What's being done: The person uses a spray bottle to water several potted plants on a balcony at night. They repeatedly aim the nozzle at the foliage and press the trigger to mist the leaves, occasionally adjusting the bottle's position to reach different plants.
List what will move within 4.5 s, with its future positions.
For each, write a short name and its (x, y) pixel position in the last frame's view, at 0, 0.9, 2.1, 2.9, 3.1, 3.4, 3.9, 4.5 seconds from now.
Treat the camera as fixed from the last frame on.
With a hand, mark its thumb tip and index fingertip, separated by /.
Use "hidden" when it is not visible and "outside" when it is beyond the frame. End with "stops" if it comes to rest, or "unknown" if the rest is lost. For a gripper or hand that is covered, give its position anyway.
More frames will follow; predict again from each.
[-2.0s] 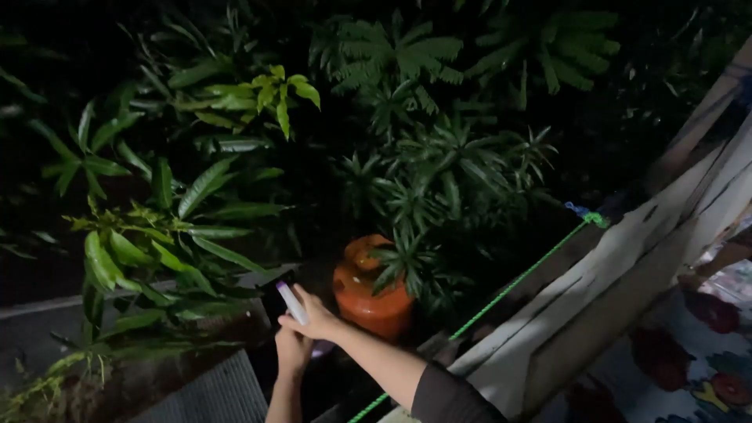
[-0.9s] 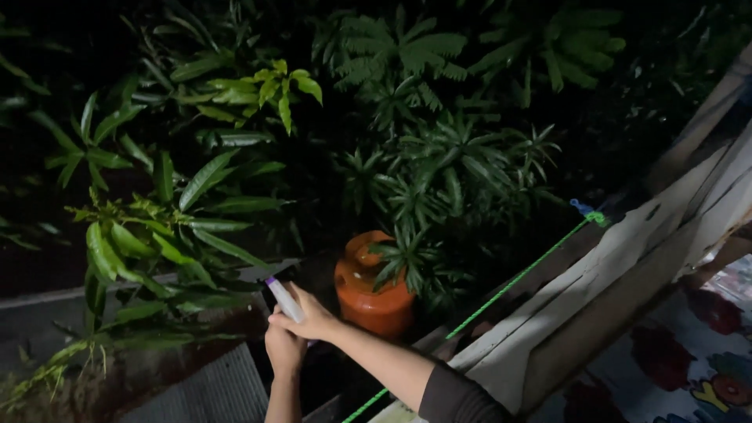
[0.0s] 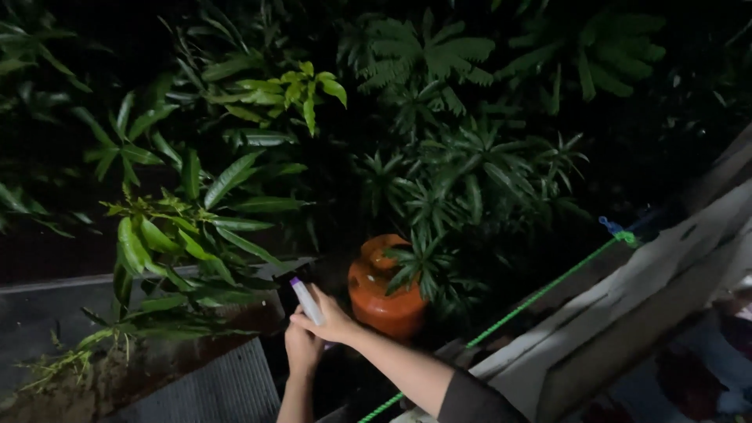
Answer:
clear spray bottle with purple nozzle: (314, 320) (302, 320) (250, 340) (254, 342) (253, 344) (252, 344) (253, 346) (253, 350)
left hand: (326, 316)/(311, 299) (315, 327)/(301, 304) (270, 332)/(256, 322) (270, 335)/(257, 326) (271, 338)/(258, 329) (271, 339)/(258, 330) (271, 342)/(259, 333) (272, 346)/(260, 336)
right hand: (286, 319)/(299, 285) (268, 317)/(288, 274) (217, 335)/(235, 306) (224, 340)/(235, 318) (227, 338)/(240, 323) (225, 340)/(238, 323) stops

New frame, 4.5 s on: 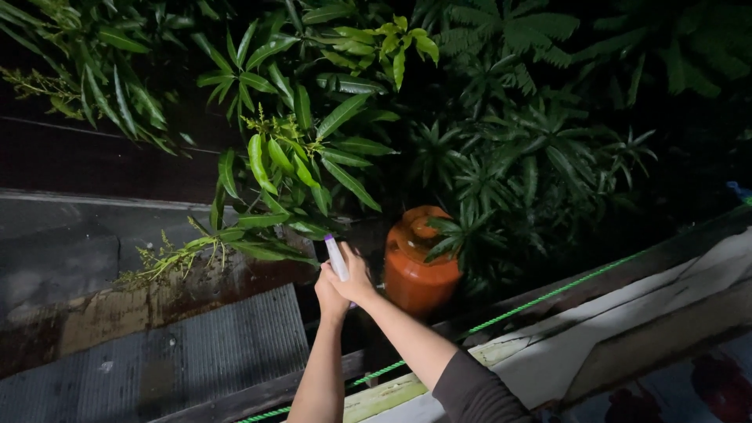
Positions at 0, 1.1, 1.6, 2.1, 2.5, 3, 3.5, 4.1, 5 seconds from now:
clear spray bottle with purple nozzle: (341, 275) (337, 278) (310, 256) (308, 285) (273, 269) (280, 285) (289, 299) (286, 302) (285, 309)
left hand: (357, 274)/(344, 265) (354, 279)/(341, 270) (310, 264)/(299, 256) (300, 279)/(288, 272) (273, 273)/(263, 264) (290, 293)/(281, 283) (298, 301)/(287, 291) (294, 308)/(285, 299) (293, 315)/(287, 310)
right hand: (322, 265)/(332, 253) (314, 270)/(328, 250) (285, 247)/(309, 221) (283, 268)/(298, 249) (245, 257)/(271, 227) (259, 278)/(278, 254) (266, 289)/(282, 268) (265, 293)/(279, 275) (265, 297)/(279, 284)

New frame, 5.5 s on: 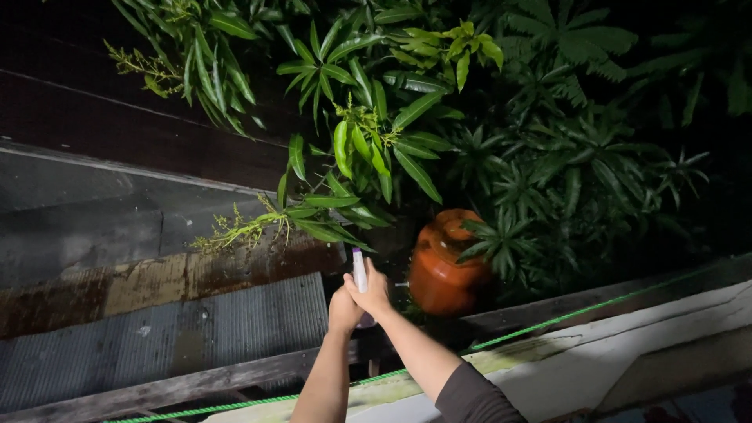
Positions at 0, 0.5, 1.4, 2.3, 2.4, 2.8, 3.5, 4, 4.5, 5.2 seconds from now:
clear spray bottle with purple nozzle: (361, 288) (360, 287) (358, 286) (356, 286) (357, 286) (356, 287) (362, 304) (362, 306) (359, 302) (355, 295)
left hand: (372, 294)/(361, 289) (372, 291)/(360, 285) (364, 281)/(355, 269) (368, 289)/(354, 278) (368, 289)/(355, 278) (368, 290)/(354, 280) (368, 306)/(363, 301) (366, 307)/(362, 304) (365, 304)/(358, 303) (358, 299)/(349, 299)

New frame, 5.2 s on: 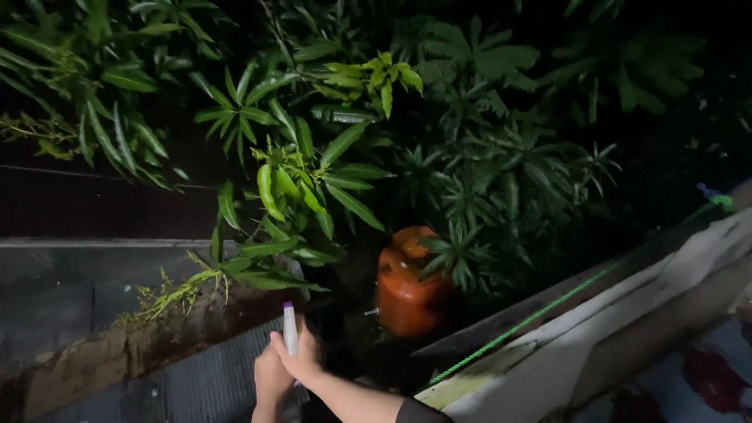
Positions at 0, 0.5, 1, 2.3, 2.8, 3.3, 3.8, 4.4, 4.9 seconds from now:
clear spray bottle with purple nozzle: (293, 345) (283, 345) (280, 347) (282, 340) (286, 336) (286, 331) (284, 334) (278, 337) (294, 338)
left hand: (296, 349)/(288, 351) (299, 343)/(287, 339) (300, 339)/(289, 332) (300, 337)/(280, 323) (301, 341)/(283, 331) (301, 340)/(286, 335) (300, 345)/(279, 335) (299, 342)/(275, 338) (311, 350)/(292, 355)
right hand: (273, 334)/(288, 321) (259, 334)/(277, 317) (263, 342)/(279, 309) (259, 335)/(263, 307) (260, 334)/(267, 312) (265, 330)/(273, 311) (259, 335)/(263, 311) (252, 344)/(251, 315) (272, 335)/(268, 315)

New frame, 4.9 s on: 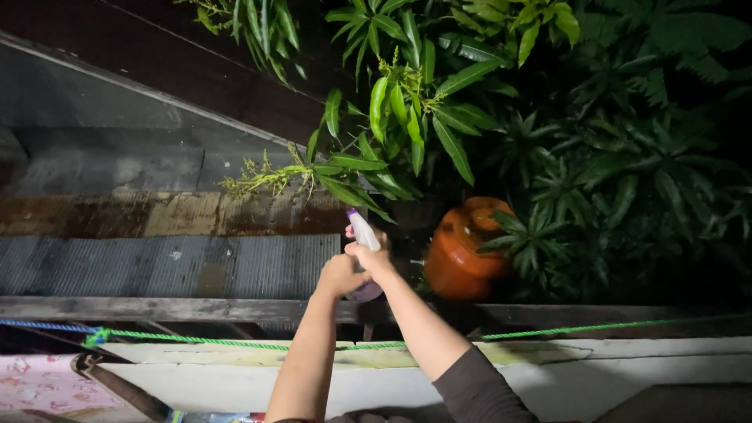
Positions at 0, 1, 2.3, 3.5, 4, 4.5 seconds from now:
clear spray bottle with purple nozzle: (365, 256) (385, 248) (297, 231) (270, 206) (230, 187) (188, 199)
left hand: (377, 272)/(358, 270) (378, 284)/(363, 254) (287, 287)/(269, 224) (241, 217)/(266, 224) (204, 210)/(230, 196) (169, 203)/(225, 222)
right hand: (348, 246)/(349, 227) (377, 221)/(385, 219) (312, 174)/(330, 171) (251, 152)/(282, 129) (228, 126)/(249, 118) (119, 176)/(131, 139)

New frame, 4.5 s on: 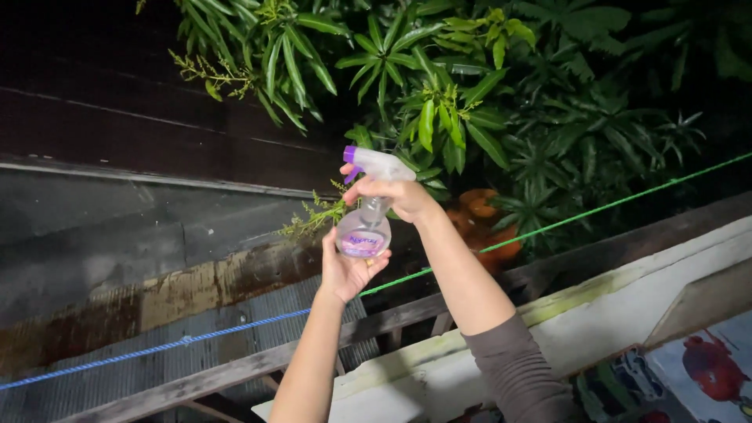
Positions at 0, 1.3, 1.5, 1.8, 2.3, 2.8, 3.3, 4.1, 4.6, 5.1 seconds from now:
clear spray bottle with purple nozzle: (370, 209) (340, 217) (338, 217) (332, 215) (336, 218) (354, 229) (349, 231) (350, 227) (349, 230) (356, 232)
left hand: (331, 226)/(372, 232) (305, 244)/(330, 233) (305, 243)/(327, 234) (299, 246)/(318, 236) (304, 243)/(324, 235) (319, 244)/(339, 241) (319, 247)/(340, 244) (316, 244)/(336, 242) (319, 246)/(338, 247) (318, 248)/(332, 248)
right hand: (357, 191)/(343, 165) (348, 200)/(353, 154) (342, 197)/(362, 161) (342, 220)/(365, 181) (351, 220)/(343, 213) (348, 187)/(357, 189) (355, 220)/(367, 224) (370, 204)/(394, 204) (350, 190)/(336, 186) (376, 179)/(370, 163)

